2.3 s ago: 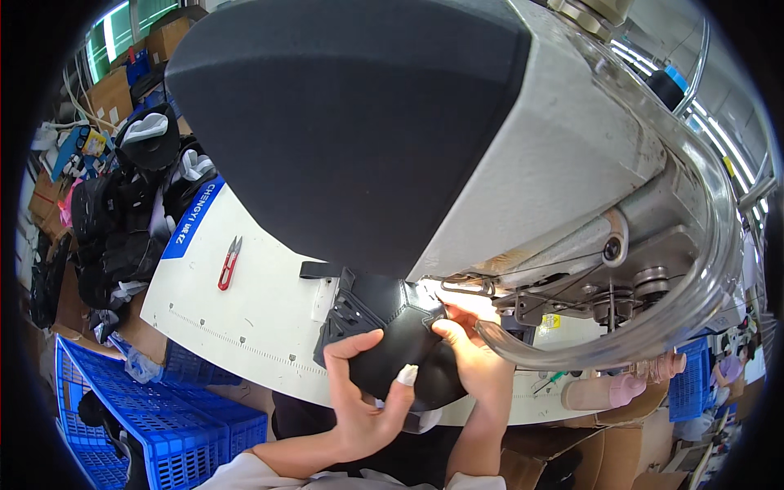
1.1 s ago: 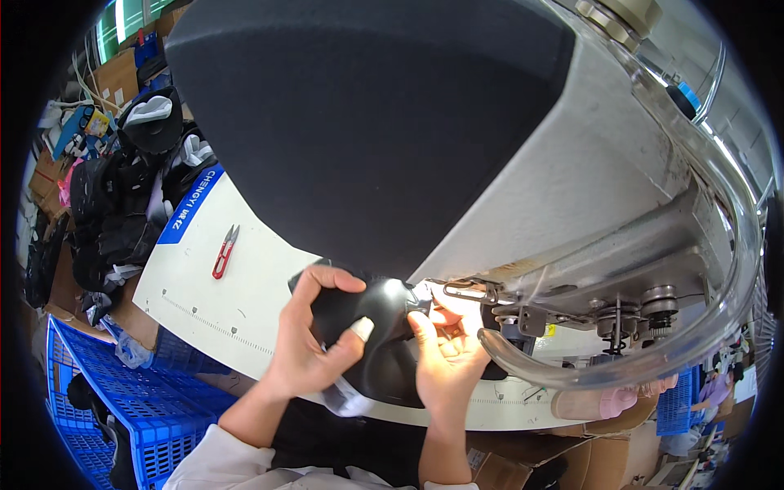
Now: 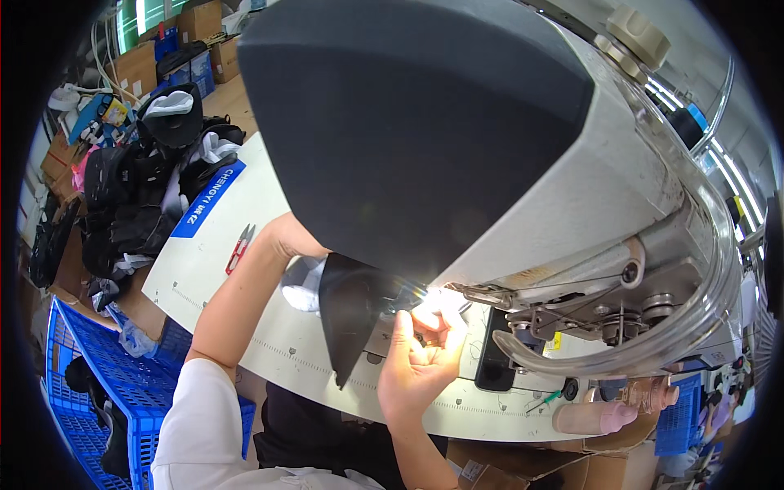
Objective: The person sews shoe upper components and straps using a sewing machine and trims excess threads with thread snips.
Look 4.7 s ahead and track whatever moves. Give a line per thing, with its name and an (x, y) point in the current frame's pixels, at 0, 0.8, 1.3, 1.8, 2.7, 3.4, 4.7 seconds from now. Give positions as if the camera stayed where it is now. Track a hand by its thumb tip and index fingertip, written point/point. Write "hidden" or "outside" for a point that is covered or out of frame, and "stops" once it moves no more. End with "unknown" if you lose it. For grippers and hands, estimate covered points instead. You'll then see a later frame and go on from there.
black shoe upper with strap: (348, 306) (347, 298) (359, 316) (354, 315) (365, 348) (380, 366) (381, 336)
left hand: (368, 248)/(381, 221) (380, 230)/(391, 208) (361, 272)/(373, 252) (360, 268)/(372, 244) (402, 313)/(384, 290) (400, 301)/(387, 276) (399, 275)/(400, 252)
right hand: (400, 321)/(434, 305) (389, 323)/(427, 303) (404, 329)/(430, 308) (402, 336)/(422, 326) (397, 340)/(404, 331) (400, 345)/(408, 333) (436, 343)/(423, 336)

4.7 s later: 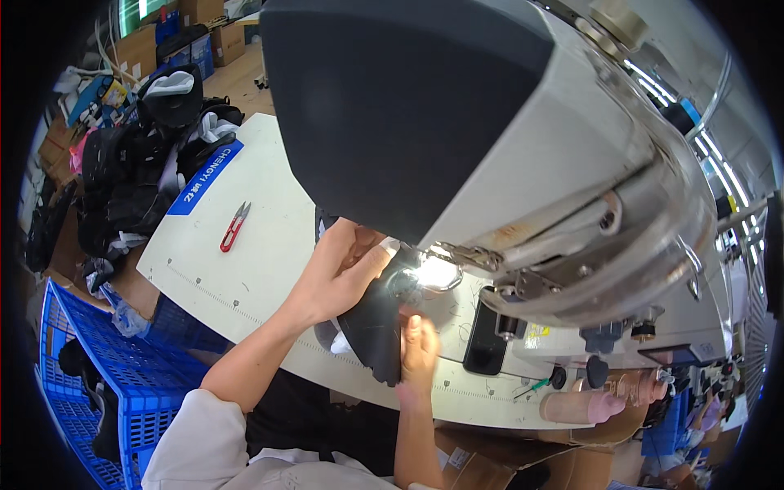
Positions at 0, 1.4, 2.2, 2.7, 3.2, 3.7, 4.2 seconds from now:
black shoe upper with strap: (370, 312) (387, 337) (383, 326) (377, 317) (376, 313) (380, 311) (384, 307)
left hand: (389, 251)/(391, 229) (390, 286)/(391, 236) (389, 263)/(398, 226) (379, 236)/(389, 245) (388, 224)/(389, 237) (385, 236)/(399, 234) (386, 229)/(401, 224)
right hand: (425, 322)/(412, 316) (399, 350)/(378, 354) (413, 327)/(366, 330) (406, 321)/(357, 322) (411, 317)/(358, 317) (425, 311)/(372, 315) (425, 303)/(372, 305)

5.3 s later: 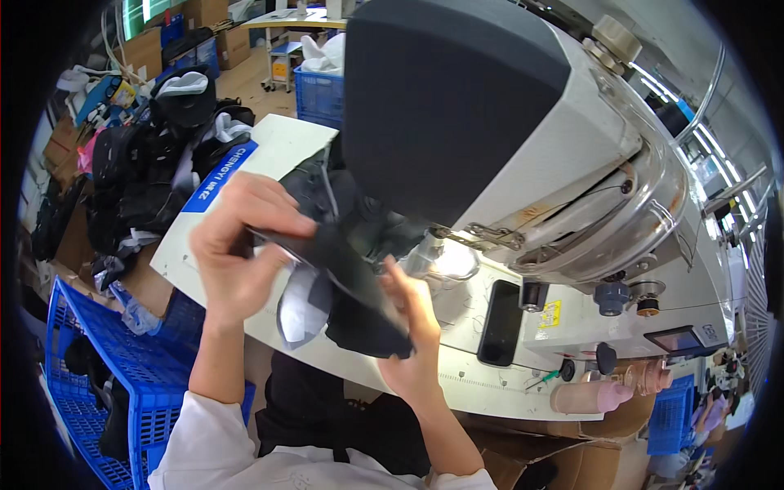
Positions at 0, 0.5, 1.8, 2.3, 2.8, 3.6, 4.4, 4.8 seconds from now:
black shoe upper with strap: (353, 267) (326, 298) (387, 294) (379, 288) (378, 324) (372, 309) (374, 300) (372, 300)
left hand: (306, 249)/(304, 228) (239, 265)/(292, 266) (381, 229)/(388, 222) (378, 216)/(382, 209) (429, 293)/(408, 278) (422, 276)/(385, 264) (413, 255)/(401, 266) (405, 255)/(391, 269)
right hand: (370, 315)/(380, 272) (355, 323)/(371, 321) (422, 319)/(421, 316) (417, 305)/(416, 313) (407, 305)/(409, 311) (402, 308)/(400, 311) (412, 299)/(415, 306) (408, 304)/(411, 306)

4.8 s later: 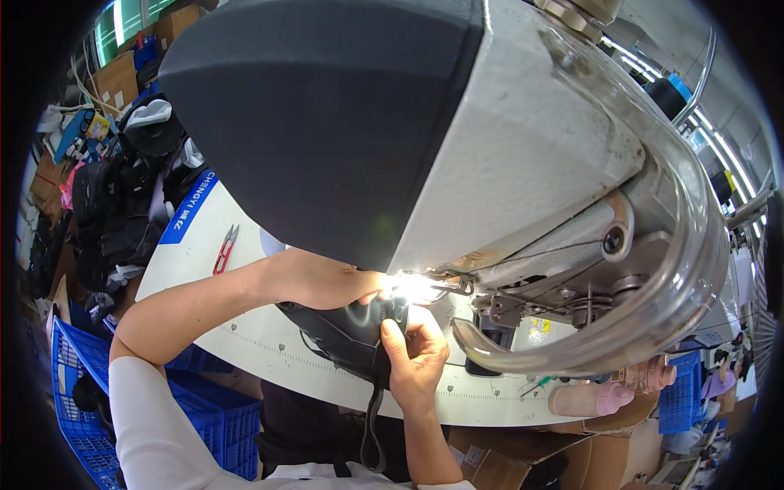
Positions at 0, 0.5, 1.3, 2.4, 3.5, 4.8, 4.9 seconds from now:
black shoe upper with strap: (347, 326) (348, 326) (346, 313) (362, 317) (366, 341) (360, 324) (359, 321)
left hand: (376, 278)/(363, 293) (382, 274)/(377, 292) (398, 252)/(393, 263) (346, 281)/(349, 265) (410, 296)/(377, 283) (385, 271)/(390, 265) (387, 271)/(394, 265)
right hand: (386, 326)/(390, 328) (392, 323)/(397, 329) (389, 309)/(394, 315) (394, 348)/(417, 309) (388, 328)/(407, 326) (402, 324)/(420, 298) (403, 323)/(419, 297)

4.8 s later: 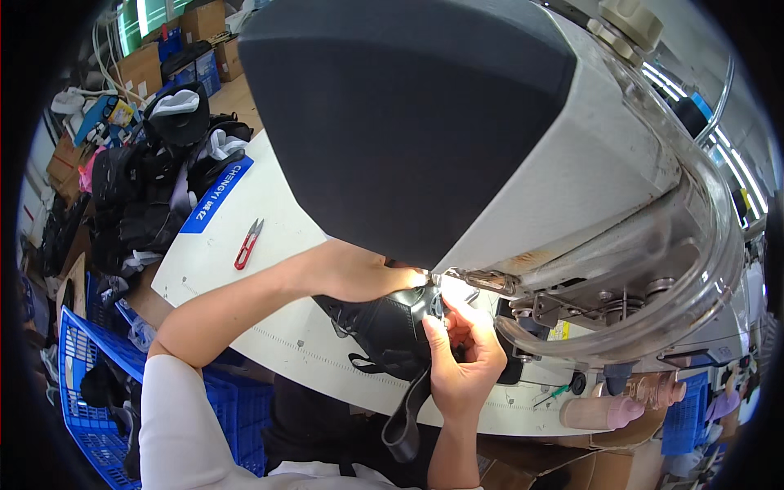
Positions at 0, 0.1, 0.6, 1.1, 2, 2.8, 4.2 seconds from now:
black shoe upper with strap: (386, 325) (385, 322) (383, 315) (381, 313) (417, 338) (399, 323) (394, 297)
left hand: (414, 273)/(418, 267) (416, 273)/(422, 268) (425, 269)/(431, 253) (422, 266)/(425, 252) (389, 324)/(400, 303) (379, 285)/(404, 263) (402, 347)/(420, 345)
right hand: (428, 326)/(446, 301) (428, 326)/(445, 300) (432, 315)/(448, 293) (433, 314)/(449, 296) (463, 312)/(465, 296) (456, 312)/(465, 298) (469, 275)/(476, 269)

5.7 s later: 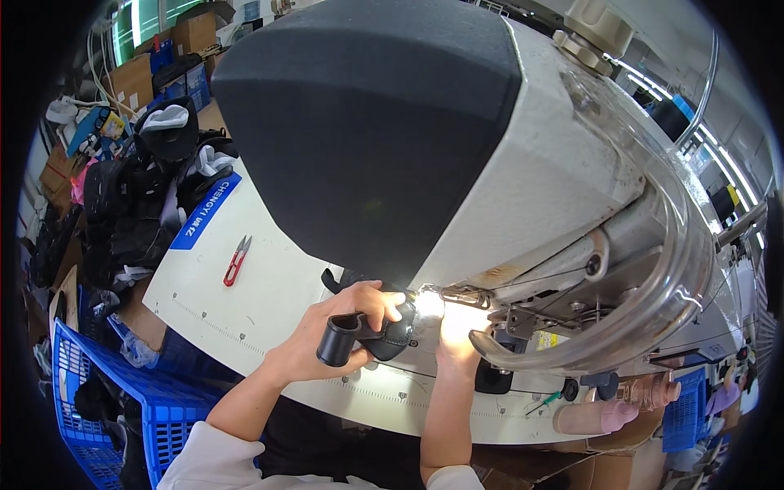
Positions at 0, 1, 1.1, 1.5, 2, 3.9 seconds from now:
black shoe upper with strap: (386, 323) (372, 312) (372, 311) (359, 307) (390, 307) (389, 311)
left hand: (371, 357)/(371, 325) (416, 374)/(430, 354) (416, 372)/(429, 350) (408, 360)/(425, 340) (380, 340)/(397, 326) (378, 326)/(385, 294)

